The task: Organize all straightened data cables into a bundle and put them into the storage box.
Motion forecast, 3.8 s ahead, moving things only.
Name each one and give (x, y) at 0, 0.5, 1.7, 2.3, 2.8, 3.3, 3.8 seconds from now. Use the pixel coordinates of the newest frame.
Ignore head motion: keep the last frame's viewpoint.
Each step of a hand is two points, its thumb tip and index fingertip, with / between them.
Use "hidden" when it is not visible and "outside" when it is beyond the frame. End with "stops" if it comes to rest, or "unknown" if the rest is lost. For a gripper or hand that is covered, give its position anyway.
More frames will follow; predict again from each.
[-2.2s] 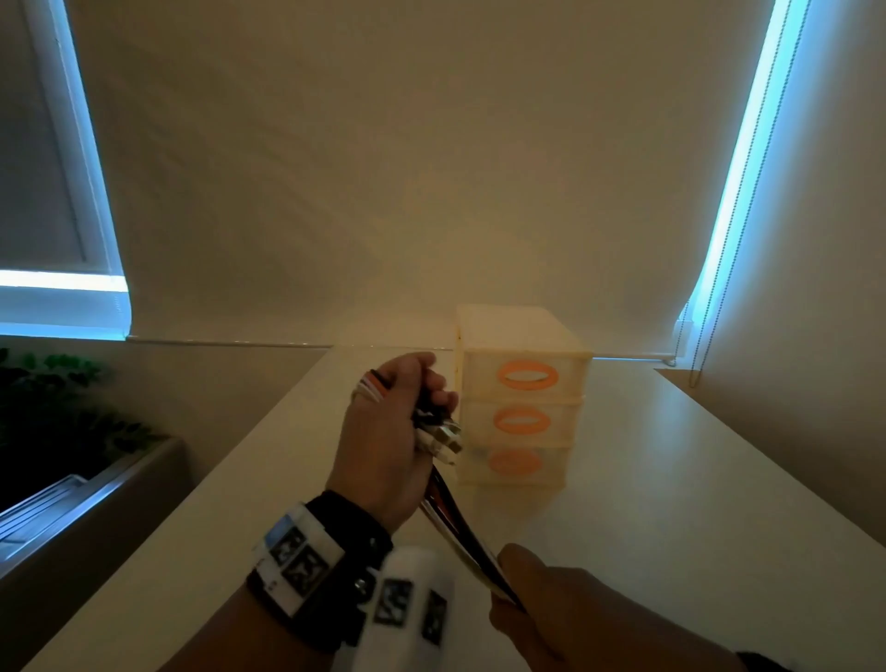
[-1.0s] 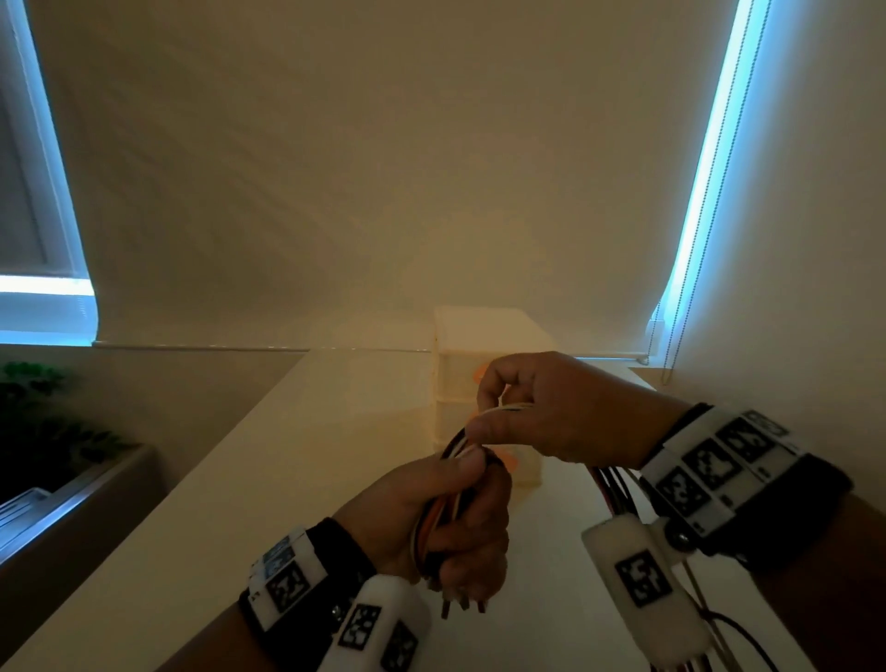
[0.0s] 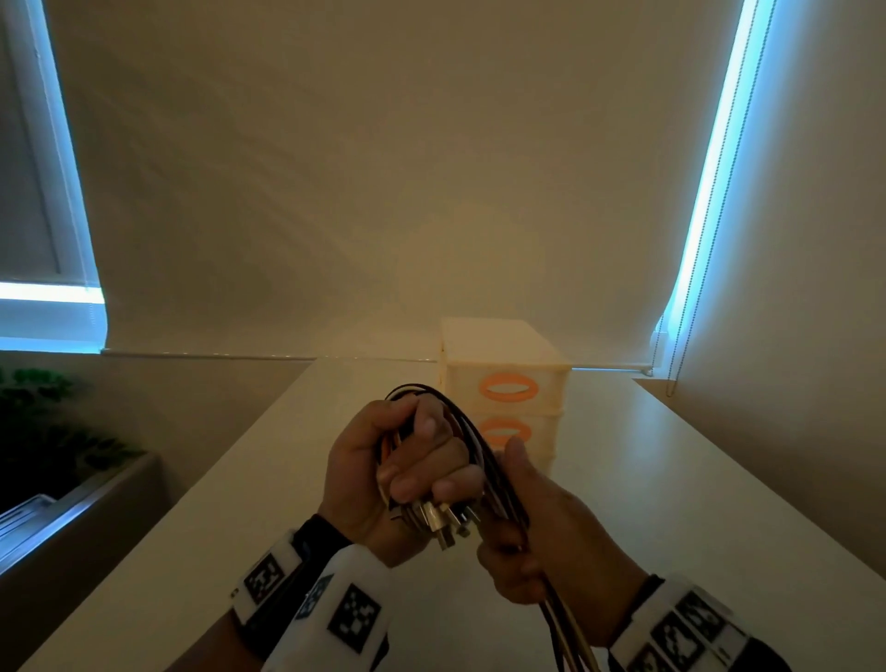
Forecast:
bundle of multicolored data cables: (443, 464) (430, 468) (436, 461) (440, 491) (450, 498) (436, 488) (433, 479)
left hand: (438, 397)/(457, 422) (441, 405)/(476, 376) (491, 433)/(462, 473) (492, 464)/(477, 506) (439, 463)/(417, 513) (456, 428)/(440, 480) (452, 422)/(426, 458)
right hand: (502, 440)/(487, 504) (455, 465)/(468, 507) (466, 546)/(474, 534) (460, 437)/(484, 416) (447, 403)/(442, 411) (449, 378)/(441, 445) (450, 379)/(431, 432)

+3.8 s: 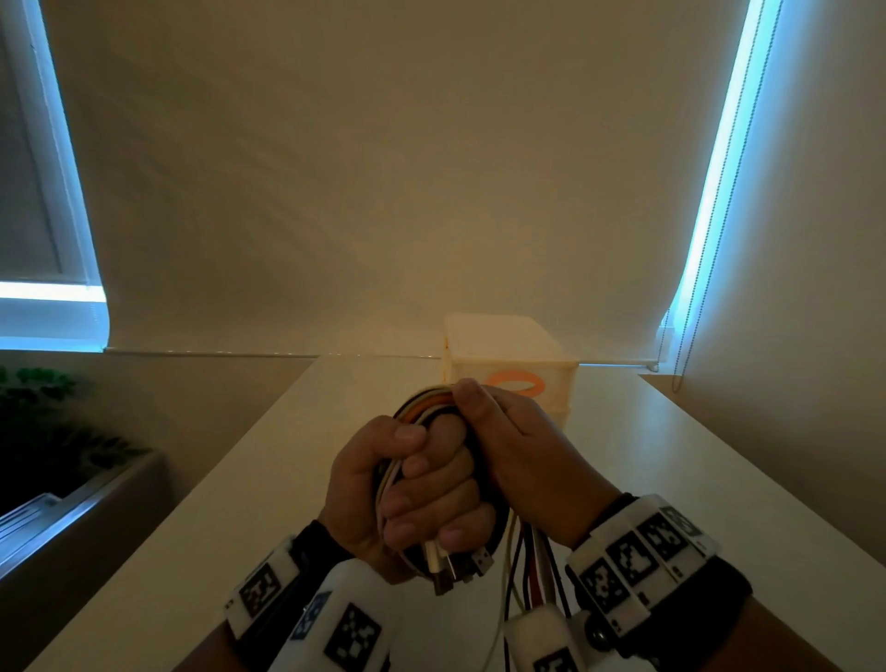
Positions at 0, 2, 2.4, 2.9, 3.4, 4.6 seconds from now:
bundle of multicolored data cables: (440, 481) (417, 439) (440, 483) (459, 510) (464, 528) (483, 511)
left hand: (459, 423)/(433, 460) (461, 427)/(462, 349) (479, 479)/(484, 498) (504, 463)/(503, 510) (497, 457)/(543, 518) (481, 432)/(522, 479)
right hand: (456, 377)/(438, 432) (456, 546)/(452, 530) (448, 497)/(429, 436) (457, 479)/(461, 467) (465, 459)/(468, 452) (454, 433)/(439, 403)

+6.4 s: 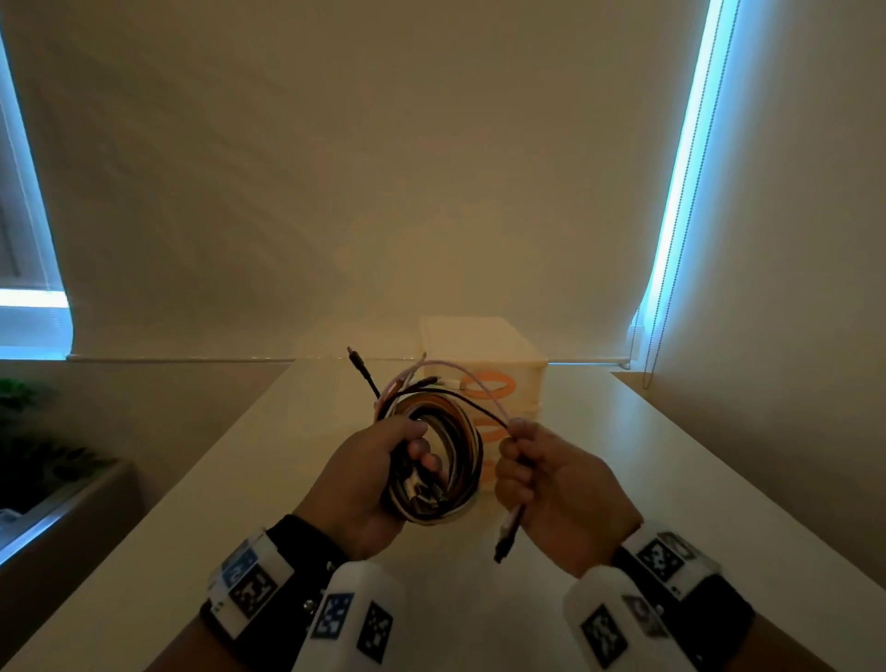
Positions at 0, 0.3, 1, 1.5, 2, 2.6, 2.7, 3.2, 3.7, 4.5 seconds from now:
bundle of multicolored data cables: (432, 454) (420, 448) (452, 465) (453, 459) (461, 483) (490, 492) (489, 494) (494, 492) (488, 491) (494, 505)
left hand: (427, 427)/(424, 425) (414, 421)/(414, 418) (453, 438)/(447, 470) (454, 433)/(445, 468) (477, 459)/(493, 436) (504, 508)/(503, 485) (498, 506)/(478, 486) (517, 476)/(510, 460) (515, 522)/(522, 458) (513, 548)/(538, 525)
right hand: (511, 445)/(507, 430) (491, 486)/(474, 477) (454, 420)/(428, 459) (484, 399)/(436, 460) (441, 457)/(428, 455) (446, 460)/(442, 474) (450, 462)/(442, 481) (465, 460)/(446, 465) (461, 454)/(441, 450) (480, 431)/(467, 407)

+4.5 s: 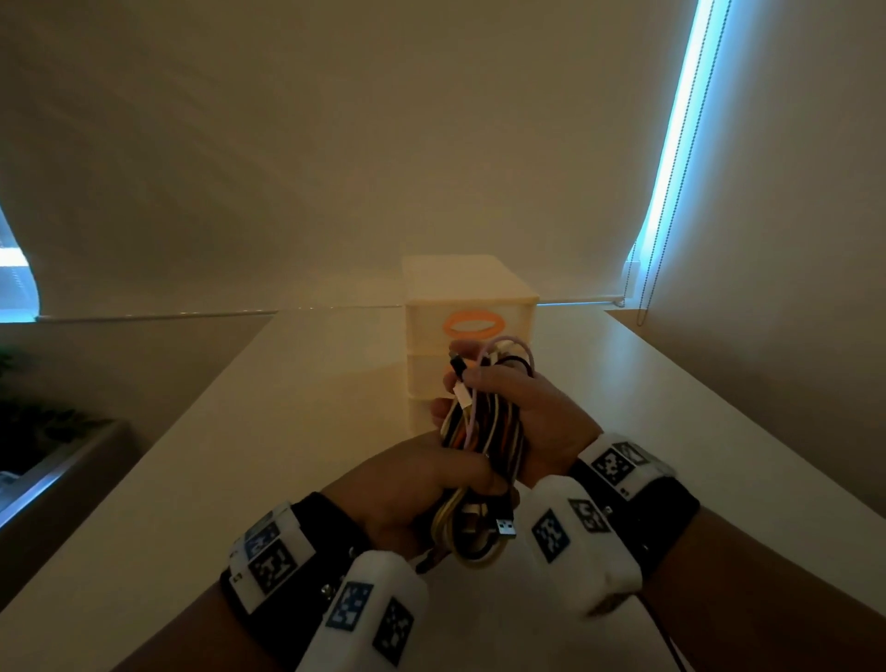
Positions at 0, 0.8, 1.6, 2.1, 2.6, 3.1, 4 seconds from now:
bundle of multicolored data cables: (482, 446) (494, 450) (504, 401) (475, 462) (427, 459) (426, 449) (427, 443)
translucent drawer with orange handle: hidden (464, 411) (464, 411) (464, 411) (464, 411) (473, 387) (486, 400)
left hand: (501, 489)/(528, 464) (521, 471)/(521, 437) (556, 412)/(565, 397) (517, 459)/(523, 472) (457, 467)/(457, 488) (452, 458)/(451, 471) (458, 453)/(456, 466)
right hand: (465, 372)/(452, 348) (483, 389)/(482, 359) (469, 355)/(461, 335) (456, 409)/(447, 400) (477, 415)/(456, 421) (481, 408)/(450, 409) (493, 479)/(484, 498)

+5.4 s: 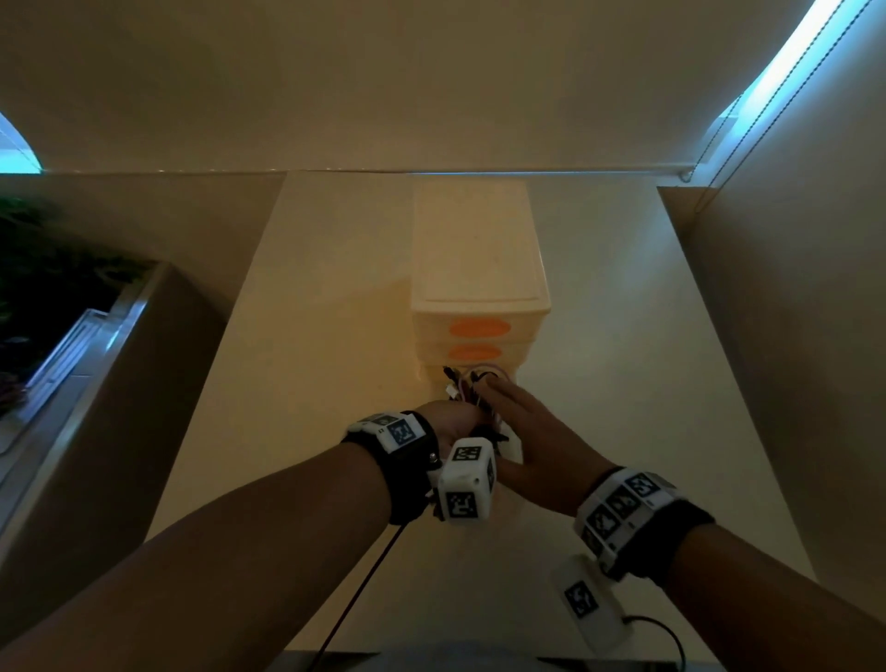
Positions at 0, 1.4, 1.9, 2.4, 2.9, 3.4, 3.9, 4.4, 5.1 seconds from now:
bundle of multicolored data cables: (473, 399) (463, 421) (457, 419) (457, 418) (468, 421) (466, 417) (468, 422) (469, 421) (473, 392)
translucent drawer with orange handle: (491, 441) (491, 441) (491, 441) (491, 441) (491, 441) (491, 441) (491, 441) (470, 460) (477, 415)
left hand: (489, 419)/(487, 420) (450, 494)/(458, 401) (446, 451)/(447, 411) (452, 454)/(456, 411) (453, 449)/(453, 392) (468, 442)/(466, 387) (441, 501)/(449, 399) (442, 493)/(469, 419) (452, 438)/(449, 373)
right hand: (475, 455)/(478, 379) (460, 463)/(459, 385) (457, 444)/(448, 405) (461, 447)/(454, 406) (482, 459)/(480, 397) (465, 436)/(468, 381) (509, 516)/(496, 420) (509, 492)/(488, 426) (504, 438)/(504, 385)

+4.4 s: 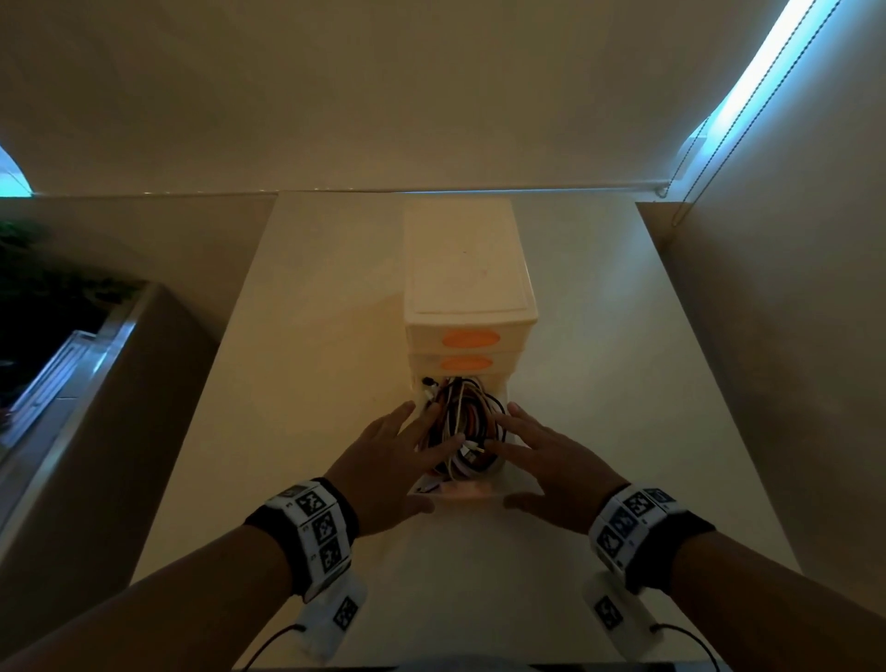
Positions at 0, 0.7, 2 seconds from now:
bundle of multicolored data cables: (462, 430) (466, 401) hidden
translucent drawer with orange handle: (465, 460) (467, 426) (465, 381)
left hand: (438, 502)/(462, 427) (446, 447)/(442, 383) (439, 374)/(407, 375)
right hand: (503, 499)/(481, 434) (497, 446)/(496, 394) (489, 373)/(512, 364)

